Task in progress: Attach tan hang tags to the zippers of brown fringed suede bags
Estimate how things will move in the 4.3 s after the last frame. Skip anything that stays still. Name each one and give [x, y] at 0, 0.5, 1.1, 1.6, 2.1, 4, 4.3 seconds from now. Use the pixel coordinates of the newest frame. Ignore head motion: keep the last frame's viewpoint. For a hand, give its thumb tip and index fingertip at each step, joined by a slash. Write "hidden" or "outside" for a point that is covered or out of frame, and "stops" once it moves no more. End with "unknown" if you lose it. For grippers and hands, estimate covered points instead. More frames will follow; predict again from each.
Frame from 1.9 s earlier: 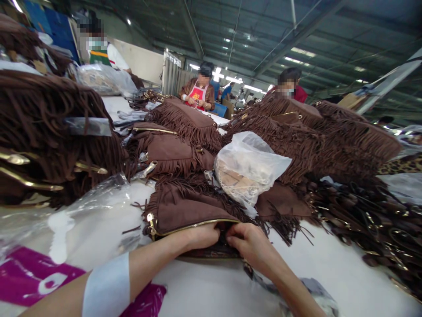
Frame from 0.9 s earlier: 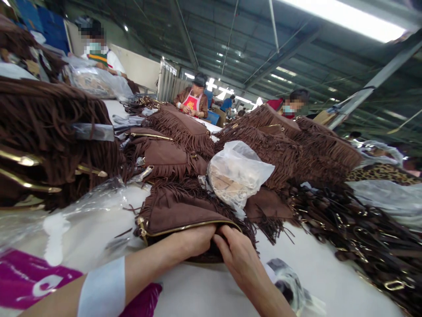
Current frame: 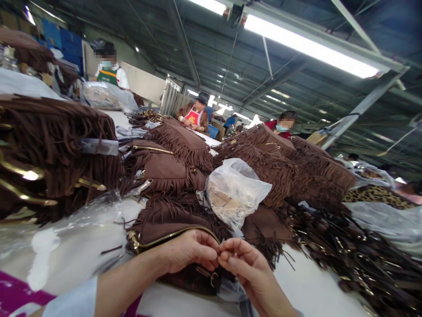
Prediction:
brown fringed suede bag: [178, 236] [178, 235] [179, 234] [178, 234] [180, 234] [191, 250] [197, 254]
plastic-wrapped strap bundle: [289, 315] [289, 315] [289, 315] [289, 315] [289, 315] [222, 305] hidden
left hand: [217, 261]/[219, 254] [220, 255]/[217, 256] [221, 263]/[221, 266] [217, 262]/[218, 267] [217, 262]/[219, 268] [166, 241]/[182, 233] [180, 233]/[185, 238]
right hand: [226, 258]/[224, 247] [232, 256]/[233, 257] [228, 258]/[225, 267] [227, 259]/[224, 267] [228, 262]/[223, 261] [249, 294]/[209, 273] unknown

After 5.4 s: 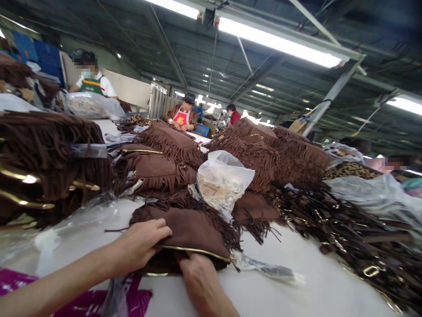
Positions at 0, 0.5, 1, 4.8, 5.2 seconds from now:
brown fringed suede bag: [185, 233] [163, 244] [171, 240] [200, 251] [200, 251]
tan hang tag with string: hidden hidden hidden [245, 151] [224, 185]
left hand: [156, 245]/[167, 243] [106, 259]/[121, 251] [120, 260]/[112, 277] unknown

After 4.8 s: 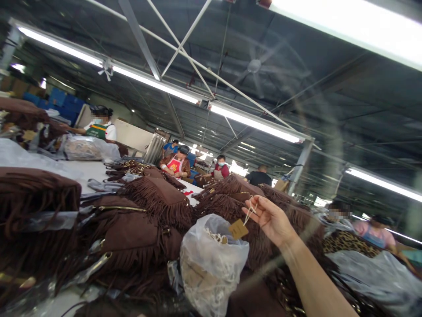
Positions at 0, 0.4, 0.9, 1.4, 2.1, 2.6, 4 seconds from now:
brown fringed suede bag: [132, 306] [132, 306] [132, 306] [132, 306] [132, 306] [132, 306] outside
tan hang tag with string: [239, 229] [214, 291] outside outside outside outside hidden
right hand: [257, 199]/[255, 200] [241, 251]/[233, 249] [276, 308]/[261, 298] unknown

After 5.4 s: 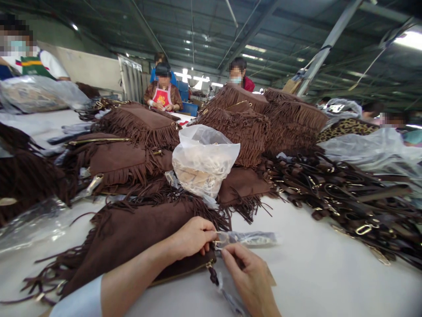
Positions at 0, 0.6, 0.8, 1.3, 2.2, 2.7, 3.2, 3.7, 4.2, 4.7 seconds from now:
tan hang tag with string: [270, 277] [267, 277] [269, 280] [266, 276] hidden hidden hidden hidden hidden [237, 278]
left hand: [217, 237]/[215, 245] [220, 236]/[213, 244] [215, 236]/[214, 243] [214, 236]/[214, 244] [209, 248]/[221, 241] [202, 229]/[219, 203] [210, 231]/[212, 232] [209, 227]/[209, 233] [206, 233]/[205, 237] [206, 226]/[206, 224]
right hand: [224, 249]/[223, 262] [221, 246]/[222, 262] [220, 246]/[221, 260] [218, 247]/[216, 256] [216, 245]/[215, 260] [208, 235]/[205, 243] [209, 233]/[210, 245] [210, 234]/[210, 240] [216, 231]/[218, 242] [227, 245]/[223, 249]

